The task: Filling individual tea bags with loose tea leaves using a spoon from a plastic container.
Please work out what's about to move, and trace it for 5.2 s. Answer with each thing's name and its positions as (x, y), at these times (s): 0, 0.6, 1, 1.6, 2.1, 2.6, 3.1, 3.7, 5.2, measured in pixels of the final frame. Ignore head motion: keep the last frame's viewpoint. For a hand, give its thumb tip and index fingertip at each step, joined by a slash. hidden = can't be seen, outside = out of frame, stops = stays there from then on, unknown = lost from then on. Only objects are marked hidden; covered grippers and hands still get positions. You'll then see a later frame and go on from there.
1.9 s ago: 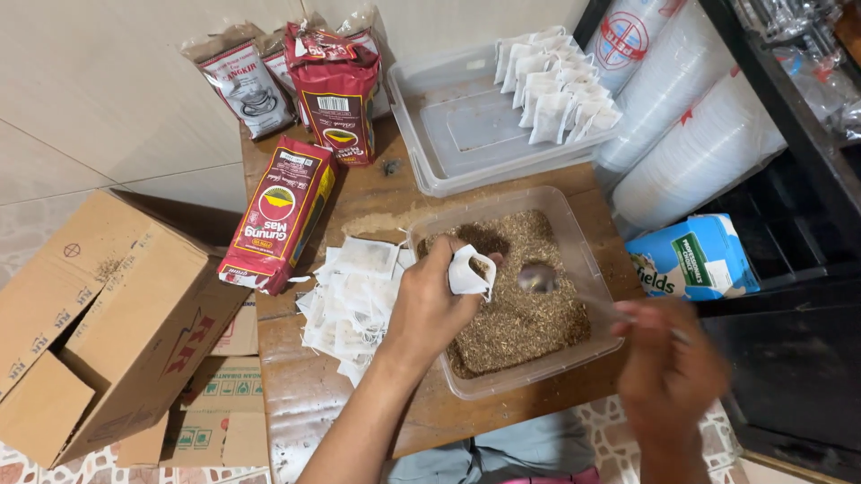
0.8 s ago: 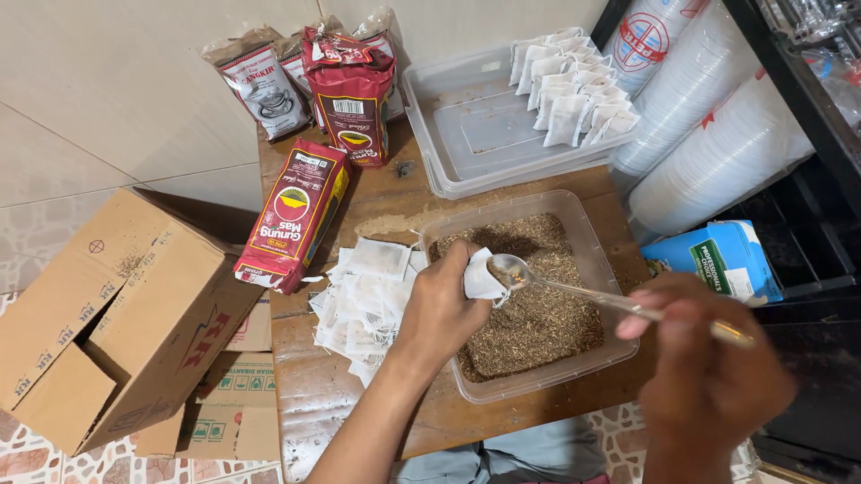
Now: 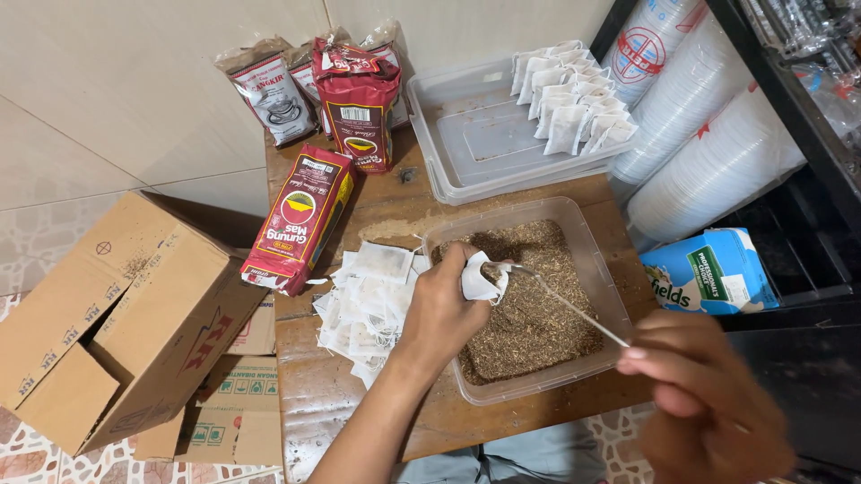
metal spoon: (581, 312) (574, 319) (612, 322) (582, 324) stops
white tea bag: (484, 278) (485, 280) (479, 277) (488, 282) (520, 278) (525, 288) (516, 287) (529, 304) (576, 305)
left hand: (474, 297)/(481, 269) (477, 296)/(481, 265) (484, 293)/(468, 259) (516, 296)/(472, 263) (518, 287)/(519, 262) (508, 278)/(508, 273) (525, 294)/(524, 267) (529, 301)/(523, 292) (457, 250)/(465, 228)
right hand: (660, 387)/(626, 359) (654, 384)/(620, 358) (647, 315)/(645, 308) (494, 311)/(514, 297) (560, 286)/(547, 281) (550, 286)/(552, 282) (542, 292)/(538, 277) (545, 291)/(534, 278) (587, 287)/(580, 287)

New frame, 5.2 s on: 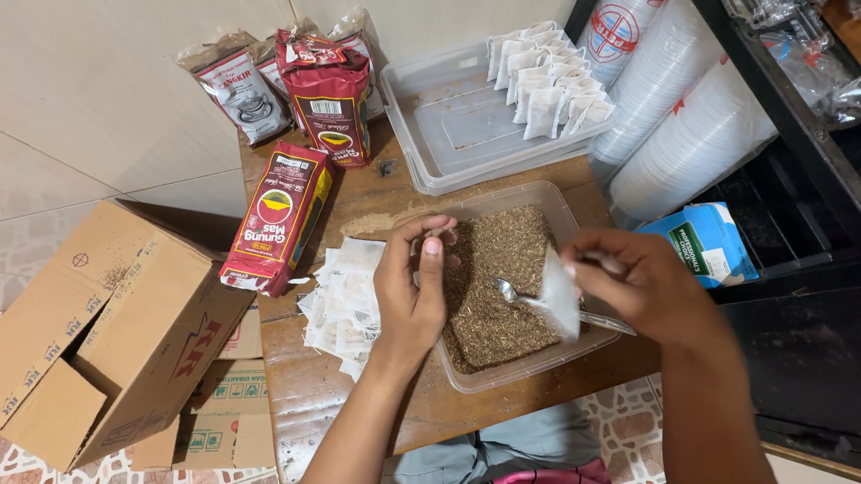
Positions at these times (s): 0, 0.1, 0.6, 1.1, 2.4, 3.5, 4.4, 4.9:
white tea bag: (560, 292) (543, 255) (522, 276) (508, 281) (556, 245) (548, 269) (540, 273) (572, 259)
left hand: (435, 243)/(443, 221) (436, 244)/(445, 221) (515, 307)/(502, 229) (514, 298)/(508, 268) (414, 242)/(433, 221) (434, 244)/(447, 221) (500, 285)/(492, 237) (418, 240)/(432, 225)
right hand: (570, 273)/(562, 273) (561, 264)/(561, 269) (553, 281)/(553, 285) (531, 302)/(527, 258) (564, 247)/(568, 242) (565, 259)/(564, 253) (571, 265)/(578, 270) (586, 232)/(593, 232)

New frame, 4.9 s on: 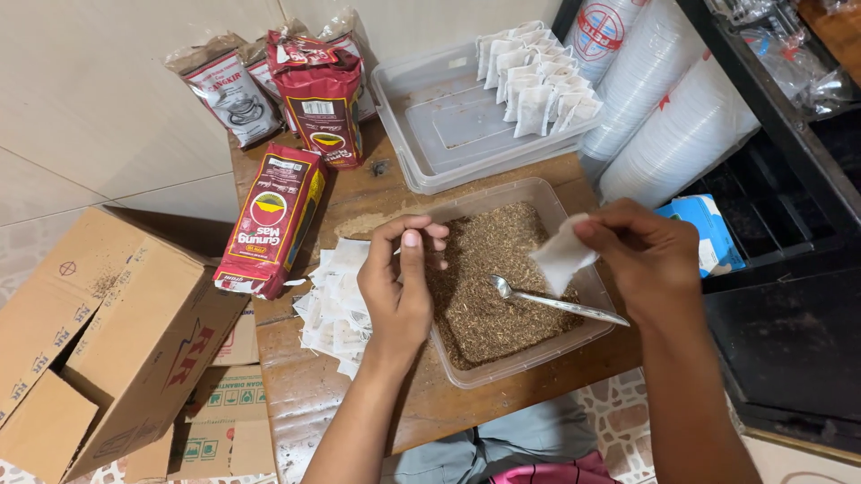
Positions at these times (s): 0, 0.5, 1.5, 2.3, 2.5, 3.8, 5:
white tea bag: (565, 254) (565, 235) (508, 274) (510, 280) (533, 228) (534, 122) (535, 118)
left hand: (413, 238)/(426, 223) (417, 238)/(433, 225) (510, 303)/(508, 263) (523, 324)/(513, 253) (443, 283)/(462, 227) (450, 242)/(446, 225) (452, 236)/(432, 206)
right hand: (578, 227)/(584, 226) (578, 215)/(584, 216) (583, 248)/(573, 207) (533, 280)/(539, 272) (559, 230)/(570, 224) (547, 133)/(545, 115) (554, 121)/(552, 115)

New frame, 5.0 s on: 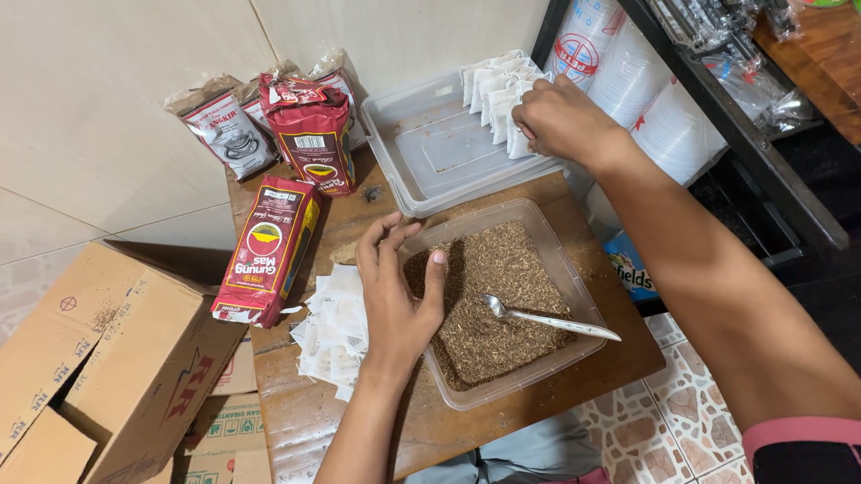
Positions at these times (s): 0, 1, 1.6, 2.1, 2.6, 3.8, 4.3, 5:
white tea bag: hidden hidden (371, 289) (386, 270) (512, 310) (524, 323) (515, 330) (464, 313)
left hand: (438, 255)/(418, 227) (351, 290)/(351, 264) (368, 278)/(366, 297) (370, 269)/(373, 266) (480, 318)/(486, 306) (543, 347)/(503, 285) (521, 339)/(502, 297) (467, 322)/(448, 288)
right hand: (538, 138)/(535, 133) (590, 235)/(608, 237) (632, 266)/(624, 286) (660, 285)/(638, 297) (531, 317)/(544, 296) (539, 338)/(553, 338) (522, 357)/(544, 334) (589, 332)/(589, 320)

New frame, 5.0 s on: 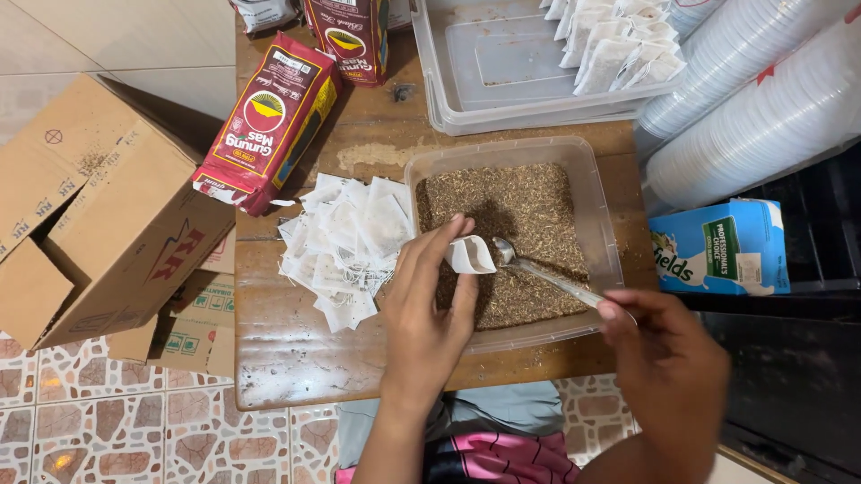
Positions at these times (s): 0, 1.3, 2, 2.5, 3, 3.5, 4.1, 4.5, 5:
metal spoon: (565, 282) (652, 284) (649, 274) (621, 299) (601, 238) (528, 258) (526, 255) (500, 219) (523, 255)
white tea bag: (471, 255) (491, 266) (500, 276) (501, 268) (459, 257) (444, 263) stops
left hand: (471, 266)/(460, 222) (488, 283)/(490, 230) (520, 306)/(504, 233) (499, 291)/(492, 222) (469, 274)/(447, 208) (453, 277)/(440, 214) (454, 271)/(438, 213) (456, 268)/(431, 210) (454, 269)/(431, 211)
right hand: (603, 311)/(607, 298) (784, 287)/(725, 282) (747, 242)/(693, 248) (720, 337)/(655, 297) (657, 262)/(639, 241) (592, 309)/(551, 280) (563, 304)/(528, 275) (520, 273)/(510, 241) (639, 277)/(618, 264)

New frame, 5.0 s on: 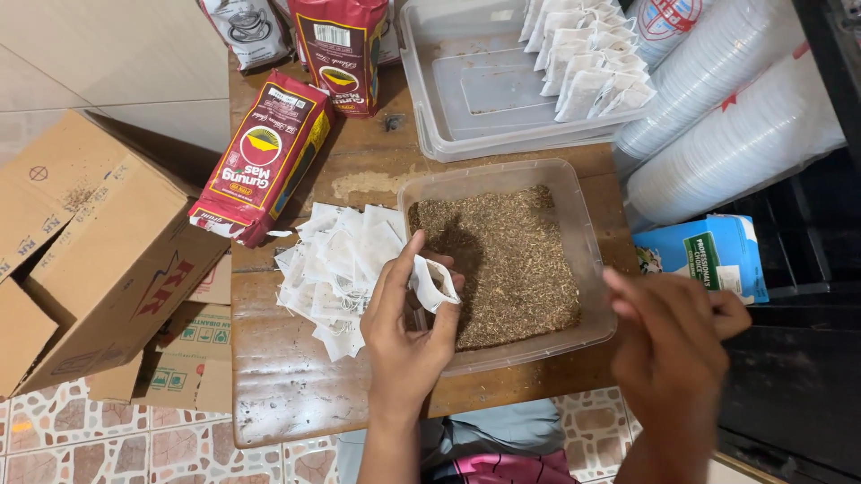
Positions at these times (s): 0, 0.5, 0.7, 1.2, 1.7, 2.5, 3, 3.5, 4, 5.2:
metal spoon: (512, 275) (537, 311) (538, 311) (569, 287) (602, 299) (660, 302) (621, 305) (615, 290) (620, 317) (609, 302)
white tea bag: (433, 284) (436, 285) (436, 284) (436, 284) (454, 289) (467, 288) (478, 297) (486, 299) (495, 302) (469, 290)
left hand: (447, 291)/(423, 237) (448, 294)/(424, 235) (448, 294)/(424, 237) (450, 292)/(424, 235) (459, 298)/(443, 241) (470, 299)/(462, 248) (486, 310)/(481, 256) (504, 323)/(491, 248) (504, 322)/(503, 276) (478, 299)/(480, 259)
right hand: (623, 291)/(603, 279) (586, 359)/(554, 336) (604, 340)/(569, 326) (620, 308)/(597, 299) (673, 294)/(656, 291) (819, 322)/(748, 312) (753, 306)/(696, 304) (717, 279)/(675, 283) (704, 321)/(669, 305) (705, 318)/(668, 313)

